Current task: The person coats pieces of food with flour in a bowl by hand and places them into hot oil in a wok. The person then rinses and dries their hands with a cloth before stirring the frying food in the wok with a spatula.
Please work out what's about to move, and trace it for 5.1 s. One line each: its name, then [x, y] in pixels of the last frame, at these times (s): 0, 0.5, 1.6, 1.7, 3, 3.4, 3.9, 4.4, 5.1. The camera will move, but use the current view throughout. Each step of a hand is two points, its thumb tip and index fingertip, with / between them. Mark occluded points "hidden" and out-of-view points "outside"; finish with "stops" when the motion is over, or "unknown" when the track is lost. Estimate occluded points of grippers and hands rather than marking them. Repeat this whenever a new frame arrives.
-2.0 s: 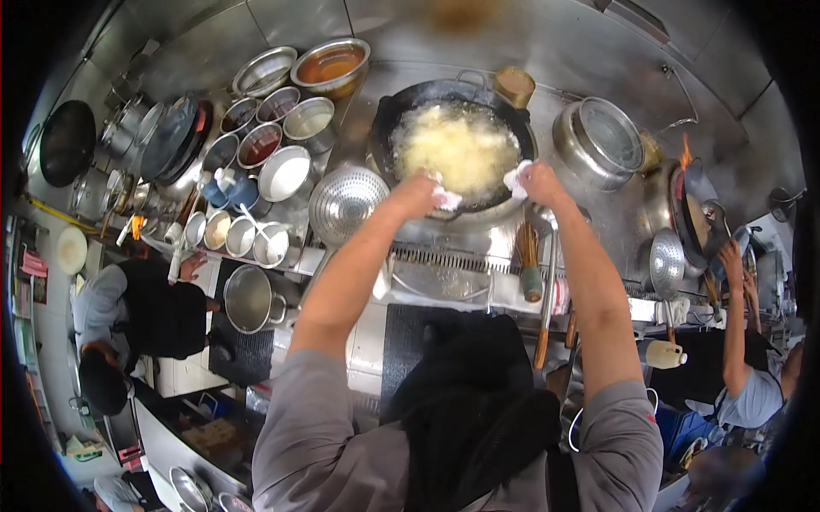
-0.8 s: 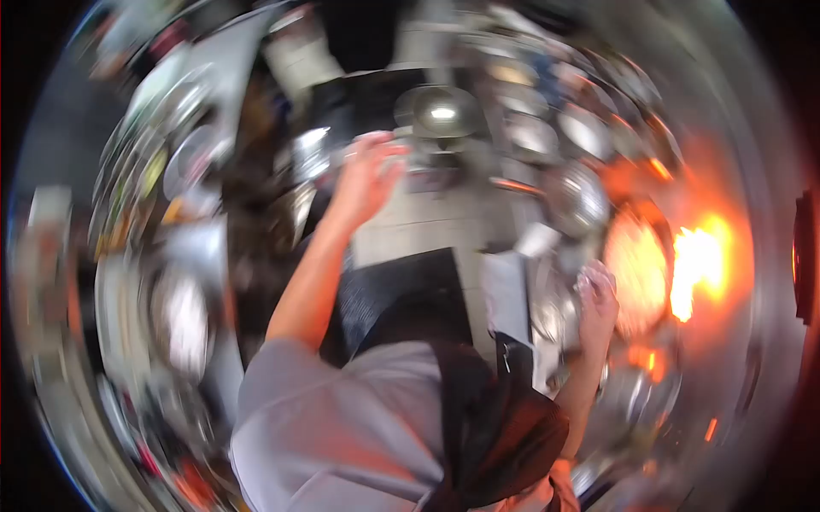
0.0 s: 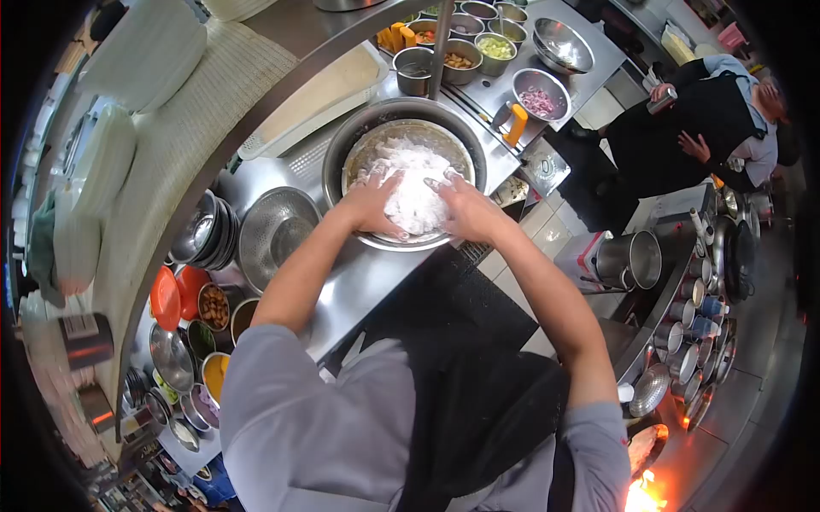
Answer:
pile of flour-coated food pieces: [413, 186] [408, 175] [404, 175] [403, 176] [406, 169] [404, 170] [410, 173] stops
left hand: [396, 235]/[398, 173] [404, 187]/[357, 164] [404, 181]/[380, 167] [406, 192]/[376, 170] [409, 193]/[383, 139] [405, 218]/[411, 185] [411, 177]/[400, 155] [399, 176]/[391, 159] [369, 150]/[364, 142]
right hand: [444, 224]/[438, 185] [442, 165]/[434, 144] [416, 171]/[425, 139] [415, 180]/[426, 144] [413, 155]/[413, 137] [436, 162]/[429, 139] [421, 161]/[420, 140] [445, 147]/[444, 134] [430, 150]/[441, 144]

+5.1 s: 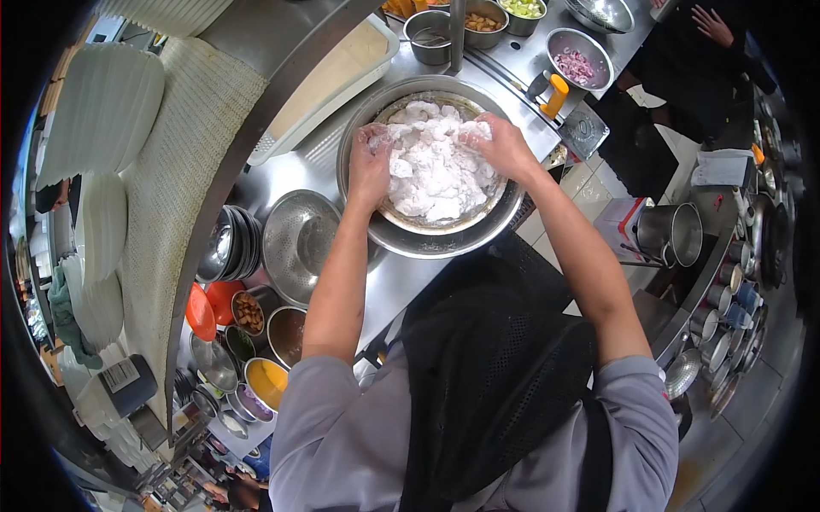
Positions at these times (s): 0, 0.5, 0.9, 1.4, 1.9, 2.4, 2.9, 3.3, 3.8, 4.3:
handful of floured food pieces: hidden hidden hidden hidden hidden [398, 128] [484, 108] [732, 350] [669, 448] hidden
handful of floured food pieces: hidden hidden hidden hidden [493, 124] [486, 134] [577, 179] [670, 421] [657, 469] hidden
left hand: [387, 142]/[381, 132] [377, 141]/[372, 124] [391, 141]/[392, 114] [419, 126]/[418, 99] [421, 118]/[416, 102] [405, 130]/[406, 112] [488, 101]/[489, 73] [740, 352]/[750, 346] [673, 450]/[672, 452] [687, 454]/[688, 461]
right hand: [458, 138]/[470, 127] [476, 115]/[482, 124] [450, 139]/[437, 125] [471, 145]/[469, 142] [484, 133]/[485, 117] [476, 140]/[475, 124] [567, 186]/[570, 172] [670, 420]/[676, 418] [657, 468]/[660, 466] [655, 498]/[656, 502]

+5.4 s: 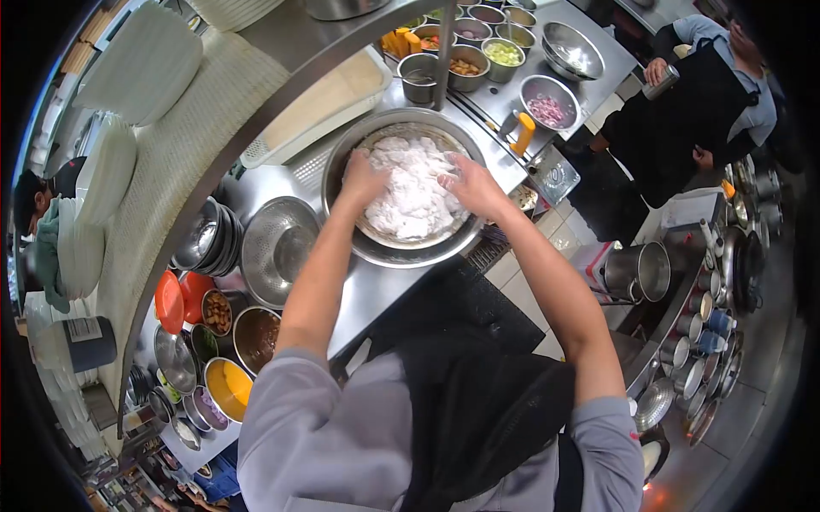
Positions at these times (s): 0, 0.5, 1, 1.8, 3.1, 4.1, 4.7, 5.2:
handful of floured food pieces: hidden hidden hidden hidden [365, 163] [368, 158] [647, 213] [661, 481]
handful of floured food pieces: hidden hidden hidden hidden [446, 144] [461, 130] [662, 361] [627, 509]
left hand: [388, 171]/[364, 149] [393, 155]/[369, 172] [394, 177]/[380, 160] [372, 156]/[369, 146] [373, 170]/[374, 153] [371, 159]/[364, 150] [654, 210]/[658, 191] [657, 486]/[664, 480]
right hand: [441, 178]/[453, 157] [407, 151]/[421, 155] [426, 174]/[421, 158] [415, 186]/[426, 177] [434, 151]/[435, 142] [449, 143]/[453, 125] [660, 358]/[664, 353] [629, 506]/[629, 510]

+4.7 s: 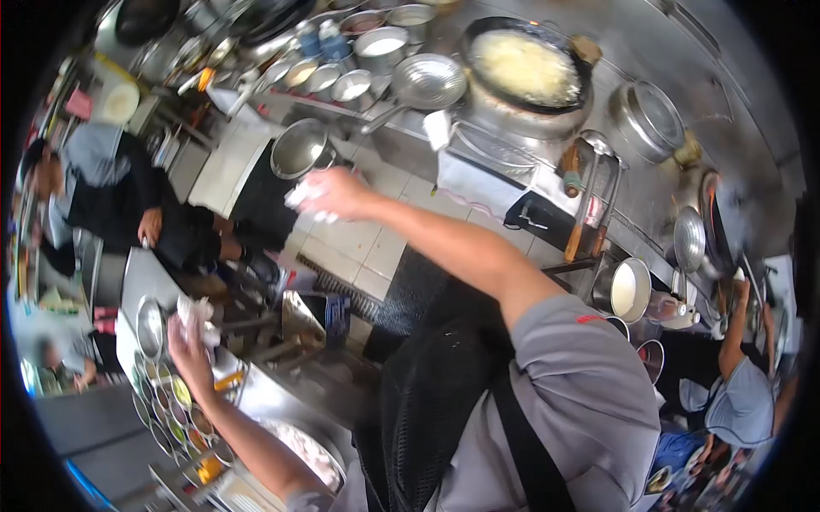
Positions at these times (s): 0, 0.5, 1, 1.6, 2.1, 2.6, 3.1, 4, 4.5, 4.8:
handful of floured food pieces: [196, 320] [506, 25] hidden hidden hidden hidden hidden hidden hidden hidden
handful of floured food pieces: [309, 198] [563, 48] hidden hidden hidden hidden hidden hidden hidden hidden
left hand: [188, 325]/[177, 316] [514, 28]/[504, 20] [515, 54]/[515, 47] [335, 62]/[321, 47] [316, 469]/[285, 476] [306, 457]/[297, 473] [283, 473]/[279, 469] [297, 469]/[307, 487] [276, 470]/[287, 458] [275, 473]/[274, 465]
right hand: [302, 212]/[301, 199] [558, 49]/[563, 44] [573, 47]/[574, 38] [479, 1]/outside [276, 442]/[253, 444] [300, 448]/[274, 454] [284, 474]/[271, 471] [268, 455]/[256, 434] [270, 471]/[266, 451] [275, 469]/[264, 467]

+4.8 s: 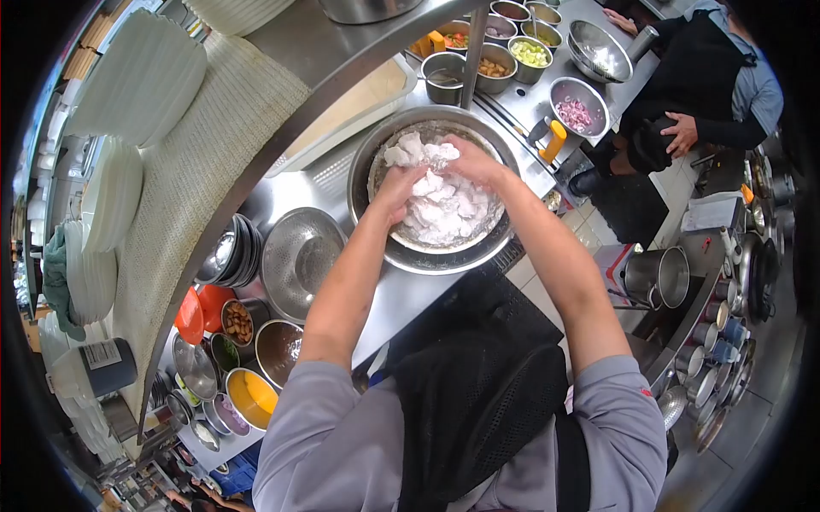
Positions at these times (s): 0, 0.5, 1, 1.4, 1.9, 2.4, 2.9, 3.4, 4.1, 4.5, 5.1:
handful of floured food pieces: hidden hidden hidden hidden hidden hidden hidden hidden [389, 168] [368, 161] [379, 161]
handful of floured food pieces: hidden hidden hidden hidden hidden hidden hidden [495, 164] [486, 147] [484, 154] [486, 154]
left hand: [427, 165]/[429, 159] [427, 236]/[414, 173] [439, 208]/[417, 160] [429, 178]/[413, 162] [397, 174]/[392, 163] [423, 183]/[411, 163] [415, 165]/[429, 149] [424, 199]/[435, 181] [395, 166]/[394, 158] [371, 154]/[369, 141] [379, 155]/[370, 133]
right hand: [438, 173]/[434, 146] [476, 207]/[458, 165] [448, 199]/[451, 155] [460, 162]/[459, 141] [480, 201]/[478, 195] [480, 185]/[473, 170] [469, 197]/[468, 194] [488, 160]/[497, 165] [475, 146]/[487, 146] [470, 154]/[481, 152] [474, 155]/[476, 146]

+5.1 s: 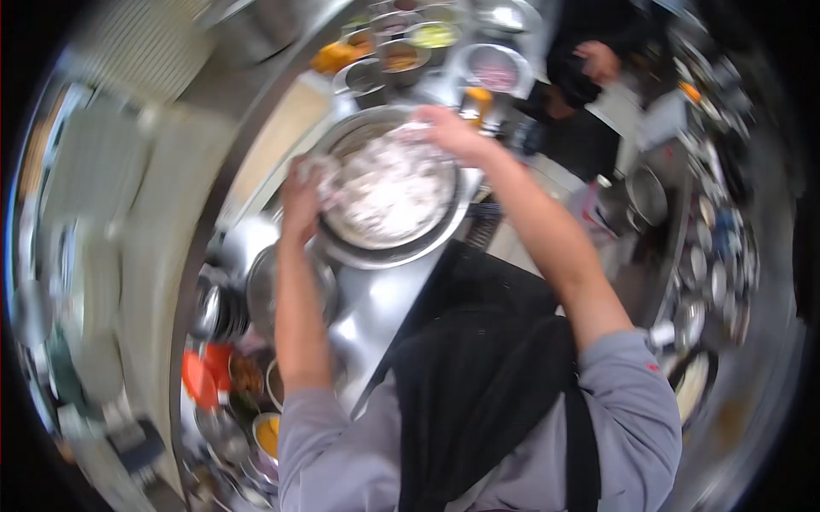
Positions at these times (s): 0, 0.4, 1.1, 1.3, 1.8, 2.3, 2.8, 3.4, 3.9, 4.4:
handful of floured food pieces: [322, 177] [504, 104] [713, 388] [688, 412] [681, 405] hidden hidden hidden hidden hidden
handful of floured food pieces: [413, 136] [624, 177] [695, 426] [683, 421] [674, 425] hidden hidden hidden hidden hidden
left hand: [320, 171]/[307, 155] [514, 103]/[506, 82] [712, 391]/[716, 389] [688, 412]/[689, 412] [684, 406]/[681, 409] [727, 402]/[728, 401] [750, 361]/[753, 357] [713, 271]/[710, 267] [742, 374]/[741, 371] [702, 435]/[702, 434]
right hand: [401, 139]/[402, 132] [623, 171]/[625, 160] [701, 420]/[698, 423] [686, 418]/[685, 421] [673, 427]/[676, 425] [694, 471]/[696, 472] [687, 485]/[687, 488] [680, 469]/[680, 471] [695, 468]/[694, 472] [608, 451]/[607, 455]

